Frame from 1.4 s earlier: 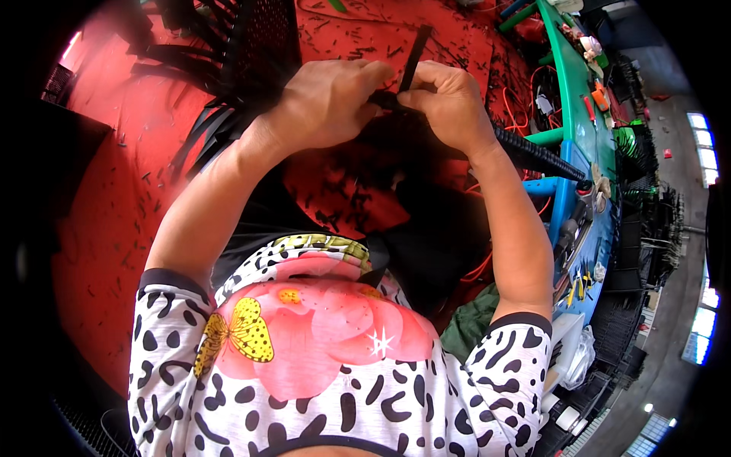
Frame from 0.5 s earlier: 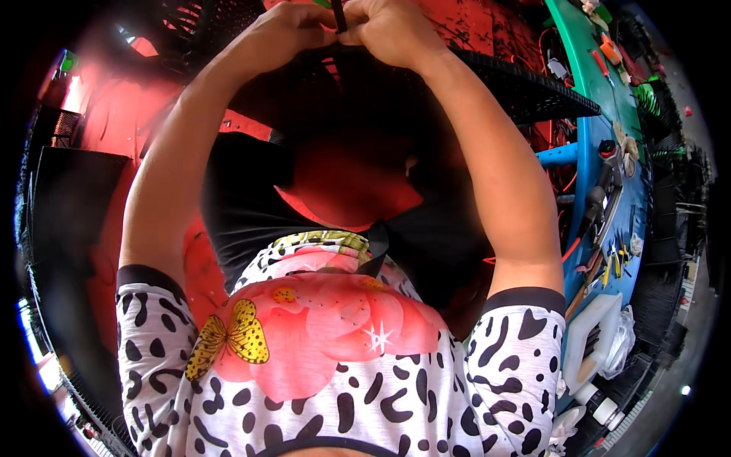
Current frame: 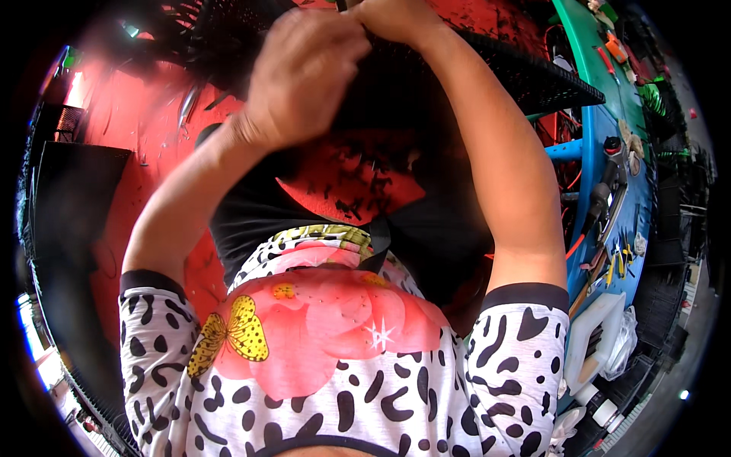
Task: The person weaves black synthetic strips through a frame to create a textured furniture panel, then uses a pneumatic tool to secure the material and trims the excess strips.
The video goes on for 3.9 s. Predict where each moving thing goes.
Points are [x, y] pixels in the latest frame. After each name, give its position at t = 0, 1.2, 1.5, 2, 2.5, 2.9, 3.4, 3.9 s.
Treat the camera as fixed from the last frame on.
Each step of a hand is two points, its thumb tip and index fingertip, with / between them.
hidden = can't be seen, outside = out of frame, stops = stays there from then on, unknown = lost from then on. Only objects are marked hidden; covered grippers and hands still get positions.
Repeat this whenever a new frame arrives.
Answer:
black woven furniture panel: [388, 74] [384, 28] [357, 23] [383, 26] [382, 33] [379, 24] [371, 21] [369, 26]
left hand: [340, 54]/[361, 32] [309, 37]/[310, 29] [285, 23]/[288, 16] [321, 50]/[316, 26] [329, 52]/[316, 31] [318, 46]/[312, 24] [317, 45]/[308, 23] [313, 58]/[301, 38]

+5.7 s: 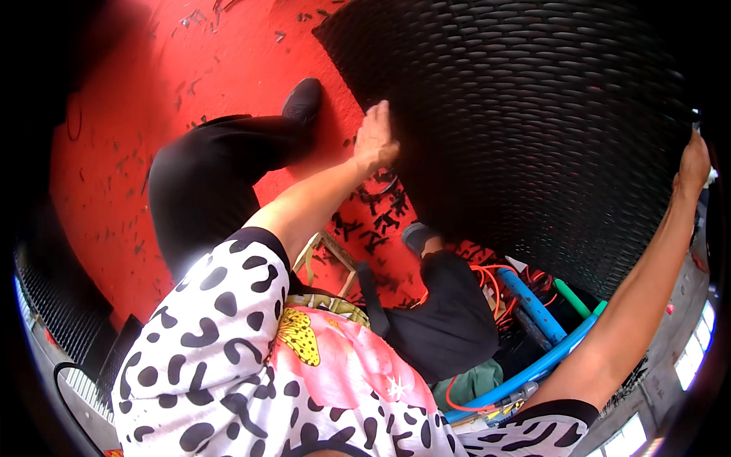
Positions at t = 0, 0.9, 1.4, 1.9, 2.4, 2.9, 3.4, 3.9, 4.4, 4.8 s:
black woven furniture panel: [514, 131] [506, 134] [501, 136] [527, 151] [514, 175] [436, 266] [381, 319] [373, 456] outside outside
left hand: [391, 137]/[383, 96] [364, 125]/[355, 88] [361, 109]/[357, 101] [408, 99]/[402, 105] [423, 100]/[409, 101] [446, 112]/[415, 99] [371, 134]/[351, 96] outside unknown

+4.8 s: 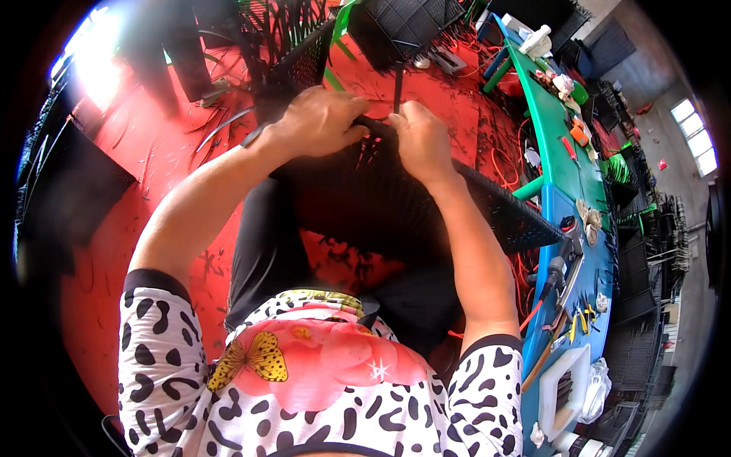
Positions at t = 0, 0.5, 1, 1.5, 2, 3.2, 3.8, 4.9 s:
black woven furniture panel: [371, 189] [331, 186] [327, 191] [323, 199] [344, 188] [328, 179] [334, 176] [340, 184]
black synthetic strip: [397, 89] [349, 102] [345, 111] [341, 135] hidden [326, 243] [325, 245] [322, 249]
left hand: [359, 128]/[362, 102] [315, 273]/[338, 256] [316, 152]/[328, 136] [319, 168]/[327, 148] [338, 203]/[345, 186] [319, 215]/[322, 196] [320, 215]/[325, 192] [324, 207]/[327, 192]
right hand: [390, 112]/[401, 114] [344, 124]/[356, 131] [336, 133]/[343, 135] [337, 147]/[342, 143] [366, 197]/[370, 196] [339, 214]/[344, 202] [345, 222]/[349, 197] [335, 222]/[332, 213]

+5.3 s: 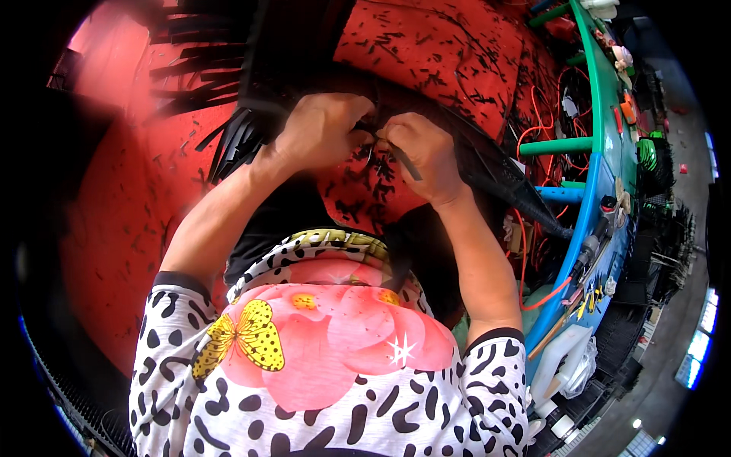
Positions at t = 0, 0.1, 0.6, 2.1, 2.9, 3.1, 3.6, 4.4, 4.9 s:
black woven furniture panel: [377, 97] [372, 97] [368, 93] [412, 90] [386, 97] [386, 98] [379, 93] [371, 92] [369, 82]
black synthetic strip: [402, 160] [390, 141] [400, 127] [378, 127] [390, 115] [388, 115] [390, 105] [389, 109] [395, 118]
left hand: [359, 131]/[366, 108] [358, 132]/[366, 111] [362, 134]/[373, 120] [369, 135]/[380, 118] [367, 128]/[374, 98] [369, 128]/[386, 86] [367, 146]/[395, 129] [374, 142]/[389, 129] [370, 141]/[386, 125]
right hand: [386, 139]/[386, 132] [385, 138]/[384, 129] [382, 142]/[381, 132] [393, 132]/[396, 125] [389, 127]/[391, 131] [388, 127]/[390, 131] [386, 126]/[390, 128] [397, 113]/[390, 105] [390, 111]/[391, 93]

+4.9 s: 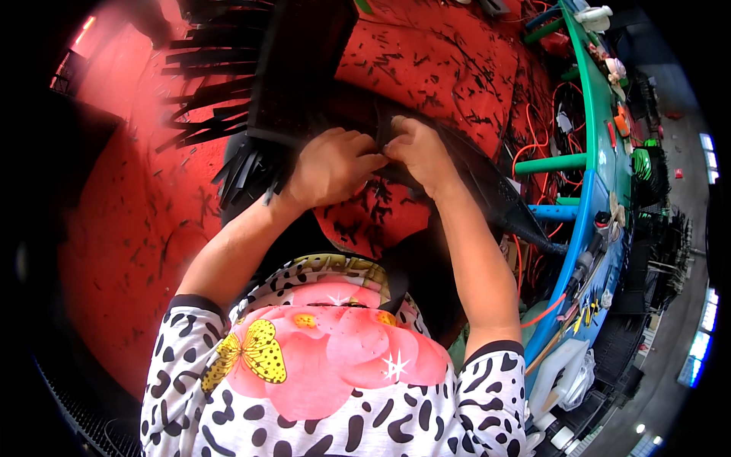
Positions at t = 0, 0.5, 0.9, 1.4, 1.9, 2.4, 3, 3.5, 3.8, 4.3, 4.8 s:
black woven furniture panel: [365, 114] [362, 114] [365, 112] [368, 111] [371, 113] [378, 115] [379, 116] [430, 88] [428, 72] [425, 67] [397, 52]
black synthetic strip: [389, 149] [397, 163] [380, 189] [406, 130] [403, 117] [394, 135] [394, 140] hidden hidden hidden hidden
left hand: [366, 171]/[380, 156] [369, 175]/[377, 148] [364, 175]/[368, 153] [372, 171]/[384, 137] [375, 170]/[395, 158] [377, 170]/[394, 157] [381, 166]/[400, 155] [428, 78]/[443, 69] [435, 46]/[451, 42] [427, 32]/[441, 30] [415, 31]/[430, 26]
right hand: [384, 141]/[386, 123] [383, 165]/[391, 158] [367, 184]/[377, 189] [403, 121]/[413, 133] [394, 111]/[400, 125] [406, 131]/[407, 106] [404, 131]/[392, 120] [433, 67]/[422, 58] [441, 43]/[430, 36] [440, 34]/[421, 26] [417, 34]/[427, 24]

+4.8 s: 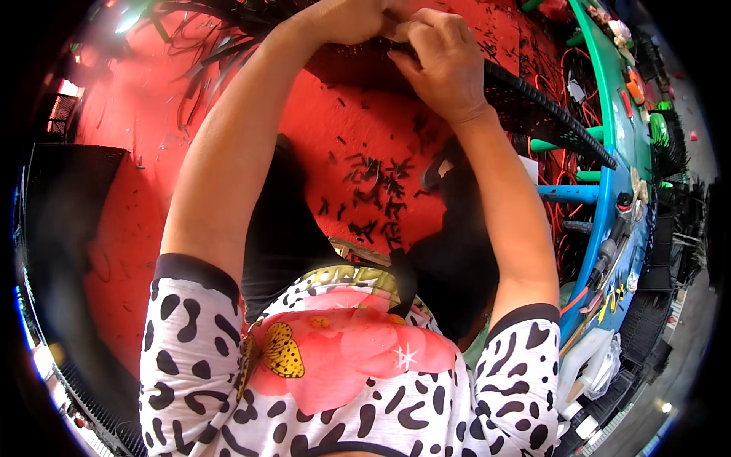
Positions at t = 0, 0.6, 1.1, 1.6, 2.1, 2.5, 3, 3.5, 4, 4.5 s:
black woven furniture panel: [377, 66] [360, 74] [361, 85] [361, 87] [381, 75] [404, 66] [419, 70] [431, 81] [516, 140] [504, 142]
left hand: [394, 35]/[411, 25] [378, 37]/[378, 37] [366, 51]/[389, 44] [368, 63]/[390, 52] [387, 56]/[386, 36] [398, 47]/[391, 28] [407, 42]/[400, 36] [421, 54]/[404, 43] [503, 85]/[482, 73] [490, 116]/[470, 103]
right hand: [395, 41]/[405, 28] [374, 44]/[381, 36] [379, 40]/[390, 37] [377, 43]/[386, 40] [392, 28]/[400, 24] [427, 26]/[443, 8] [465, 80]/[480, 63] [477, 101]/[494, 83] [570, 127]/[588, 107] [619, 223]/[627, 233]

